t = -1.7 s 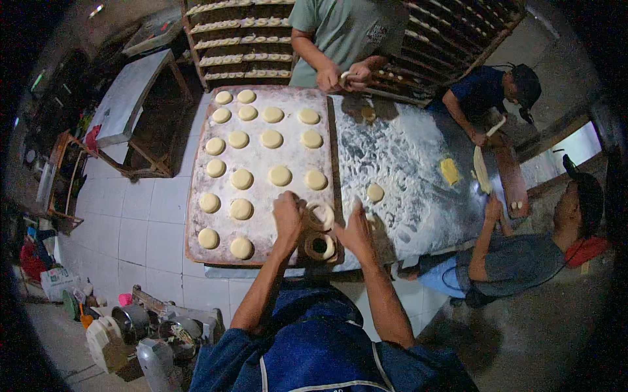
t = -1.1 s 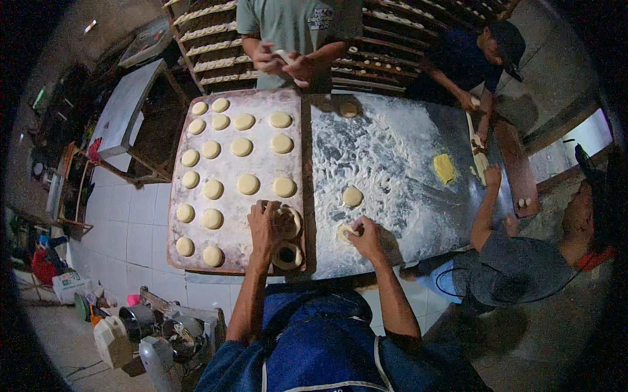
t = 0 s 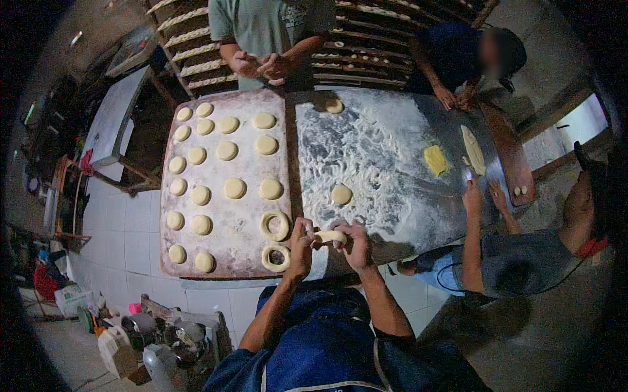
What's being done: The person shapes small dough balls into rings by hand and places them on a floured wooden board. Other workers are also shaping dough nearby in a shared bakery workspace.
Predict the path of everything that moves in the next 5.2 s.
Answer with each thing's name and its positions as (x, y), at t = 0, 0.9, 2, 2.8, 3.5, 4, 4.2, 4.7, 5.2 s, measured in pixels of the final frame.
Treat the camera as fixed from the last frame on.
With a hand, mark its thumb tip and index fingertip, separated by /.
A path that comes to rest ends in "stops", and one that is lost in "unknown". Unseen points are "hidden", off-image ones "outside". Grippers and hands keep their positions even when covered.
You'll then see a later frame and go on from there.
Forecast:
pale dough piece: (330, 237) (281, 249) (246, 260) (243, 261) stops
pale dough piece: (204, 262) (204, 262) (204, 262) (270, 243) (331, 224) (323, 217) stops
pale dough piece: (201, 224) (201, 224) (201, 224) (301, 233) (377, 235) (364, 239) (361, 238) (354, 252) (326, 251)
left hand: (312, 236)/(308, 229) (262, 229)/(273, 239) (239, 253)/(233, 246) (213, 262)/(205, 258) (333, 245)/(335, 227) (359, 238)/(360, 236) (359, 238)/(359, 235) (348, 248)/(349, 236) (308, 232)/(313, 232)
right hand: (350, 222)/(333, 235) (289, 243)/(288, 240) (261, 277)/(271, 253) (207, 228)/(205, 216) (374, 231)/(382, 225) (366, 243)/(369, 232) (362, 243)/(366, 228) (367, 247)/(353, 228) (342, 237)/(332, 235)

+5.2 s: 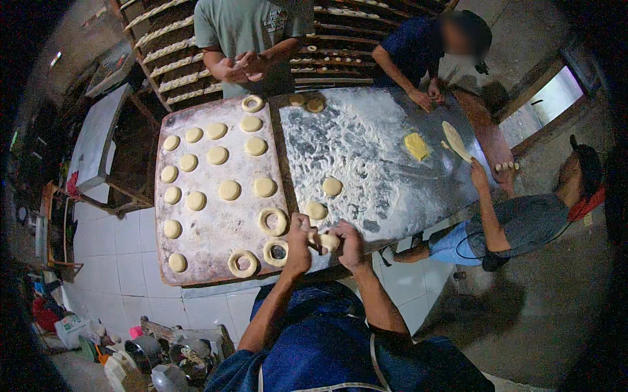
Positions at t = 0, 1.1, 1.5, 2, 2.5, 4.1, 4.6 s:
pale dough piece: (325, 240) (301, 251) (293, 250) (295, 247) (297, 245) hidden (243, 231)
left hand: (306, 223)/(311, 223) (299, 241)/(298, 241) (281, 236)/(290, 229) (305, 237)/(297, 240) (281, 227)/(295, 231) (290, 233)/(284, 238) (214, 221)/(225, 228)
right hand: (338, 226)/(327, 226) (305, 242)/(305, 253) (293, 237)/(293, 251) (301, 240)/(302, 256) (301, 236)/(302, 252) (287, 242)/(294, 251) (242, 236)/(250, 230)

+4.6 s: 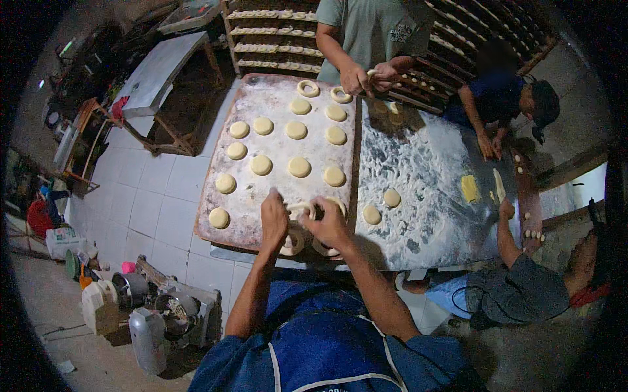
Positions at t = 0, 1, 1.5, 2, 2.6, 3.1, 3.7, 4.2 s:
pale dough piece: (372, 214) (371, 214) (380, 231) (368, 228) (356, 228) (333, 236) (299, 243) (274, 246)
left hand: (275, 192)/(283, 202) (362, 218)/(358, 210) (374, 224)/(374, 215) (361, 217)/(360, 214) (356, 215)/(354, 217) (321, 215)/(324, 225) (292, 225)/(293, 234) (253, 226)/(263, 234)
right hand: (302, 215)/(309, 212) (372, 219)/(383, 211) (378, 242)/(381, 215) (379, 215)/(362, 229) (363, 217)/(354, 234) (340, 226)/(336, 237) (301, 235)/(303, 243) (279, 241)/(280, 246)

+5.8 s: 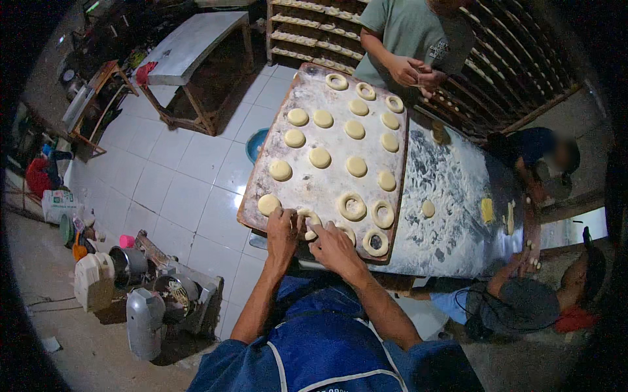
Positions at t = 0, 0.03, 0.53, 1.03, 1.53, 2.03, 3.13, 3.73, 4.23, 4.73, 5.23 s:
pale dough piece: (268, 204) (268, 204) (271, 206) (398, 230) hidden hidden (420, 231) stops
pale dough piece: (281, 170) (281, 170) (357, 191) (420, 211) (436, 227) (435, 232) (397, 230) (366, 229) (334, 225) (325, 215) (318, 194)
left hand: (300, 218)/(294, 215) (299, 217)/(294, 213) (273, 211)/(264, 199) (397, 238)/(396, 222) (431, 236)/(429, 228) (431, 229)/(429, 226) (381, 209)/(389, 216) (357, 208)/(358, 219) (334, 207)/(331, 215) (312, 192)/(313, 203) (309, 185)/(303, 177)
right hand: (316, 247)/(318, 224) (315, 237)/(316, 217) (275, 177)/(275, 171) (412, 211)/(416, 205) (435, 229)/(442, 225) (433, 241)/(441, 224) (413, 218)/(394, 228) (369, 226)/(366, 221) (343, 219)/(345, 233) (335, 208)/(330, 217) (360, 235)/(374, 212)

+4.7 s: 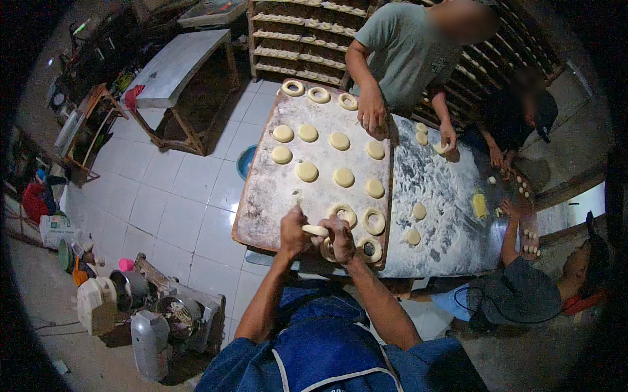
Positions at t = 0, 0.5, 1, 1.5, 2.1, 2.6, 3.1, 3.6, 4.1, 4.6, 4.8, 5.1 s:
pale dough piece: (413, 237) (413, 237) (413, 237) (422, 233) (428, 241) (430, 250) (425, 245) (409, 242) (389, 241) (351, 244) (320, 246) (302, 243)
pale dough piece: (315, 230) (307, 210) stops
left hand: (301, 209)/(303, 220) (298, 202)/(291, 195) (297, 203)/(291, 195) (401, 244)/(400, 237) (423, 241)/(420, 240) (418, 242)/(418, 240) (408, 233)/(411, 231) (395, 223)/(396, 234) (386, 228)/(381, 233) (341, 230)/(342, 235) (312, 228)/(315, 238) (301, 230)/(301, 237)
right hand: (324, 223)/(321, 232) (351, 247)/(363, 223) (418, 248)/(425, 238) (416, 232)/(423, 226) (422, 247)/(427, 234) (427, 258)/(426, 236) (435, 236)/(415, 244) (417, 233)/(401, 241) (392, 235)/(380, 245) (356, 237)/(352, 249) (327, 241)/(325, 243) (308, 247)/(305, 232)

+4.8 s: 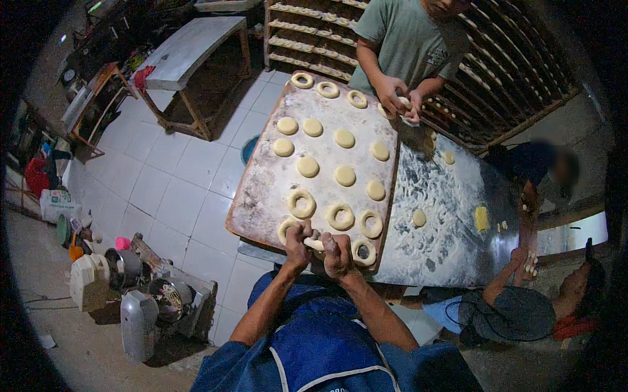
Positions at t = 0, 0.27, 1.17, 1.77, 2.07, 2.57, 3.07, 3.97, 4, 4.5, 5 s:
pale dough piece: (314, 243) (296, 239) (253, 228) (252, 220) stops
pale dough piece: (419, 218) (419, 218) (419, 218) (419, 218) (417, 218) (417, 226) (419, 239) (395, 240) (395, 240) (380, 245) (357, 246)
left hand: (308, 224)/(310, 234) (297, 225)/(296, 232) (234, 212)/(241, 224) (247, 214)/(240, 213) (252, 212)/(243, 201) (410, 231)/(403, 223) (415, 238)/(414, 236) (390, 227)/(389, 233) (389, 227)/(387, 234) (375, 230)/(372, 235) (339, 219)/(348, 232)
right hand: (322, 239)/(320, 241) (303, 243)/(301, 227) (257, 232)/(258, 222) (351, 249)/(358, 231) (416, 219)/(423, 216) (414, 229)/(425, 223) (414, 248)/(429, 226) (404, 232)/(389, 243) (402, 232)/(388, 243) (387, 236)/(373, 242) (367, 236)/(356, 238)

